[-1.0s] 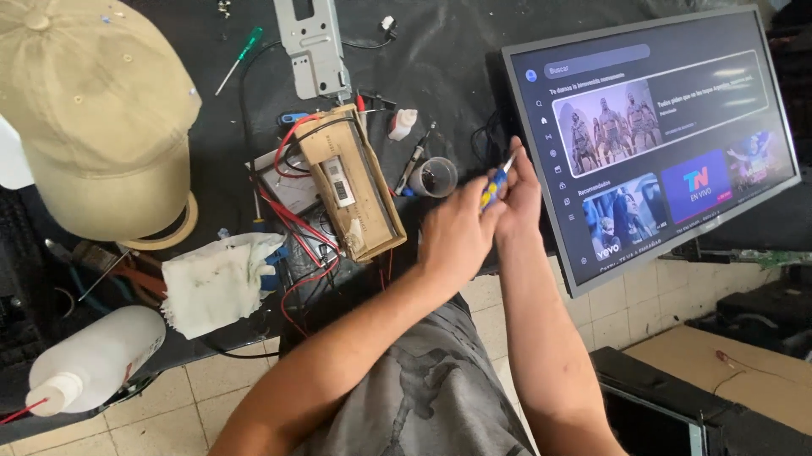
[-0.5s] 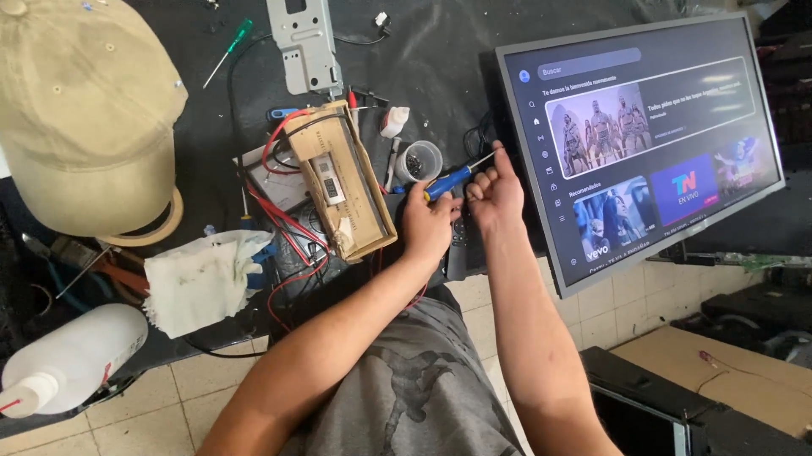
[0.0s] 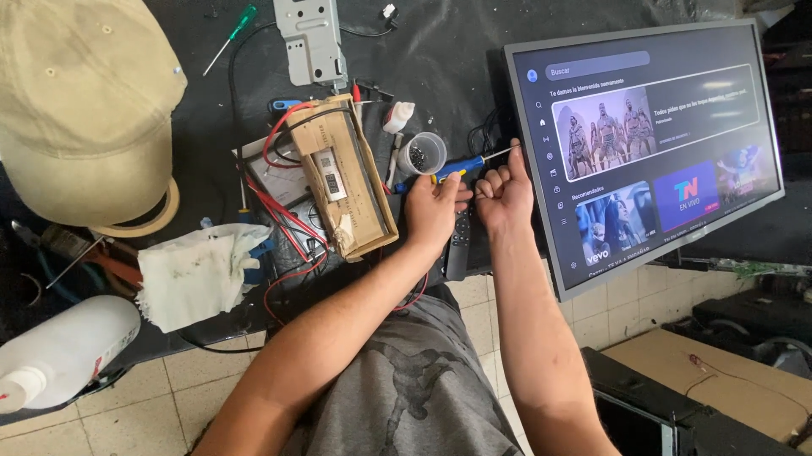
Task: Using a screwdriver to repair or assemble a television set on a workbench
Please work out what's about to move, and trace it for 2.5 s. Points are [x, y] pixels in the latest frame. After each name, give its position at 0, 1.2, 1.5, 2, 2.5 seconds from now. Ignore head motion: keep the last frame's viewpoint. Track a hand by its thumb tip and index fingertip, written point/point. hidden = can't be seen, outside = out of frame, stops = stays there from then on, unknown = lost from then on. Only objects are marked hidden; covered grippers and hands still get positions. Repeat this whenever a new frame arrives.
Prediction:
left hand: [457, 174]/[453, 175] [458, 152]/[460, 171] [466, 159]/[456, 154] [464, 155]/[461, 160] [456, 155]/[463, 166]
right hand: [515, 148]/[515, 138] [515, 144]/[511, 140] [504, 139]/[494, 142] stops

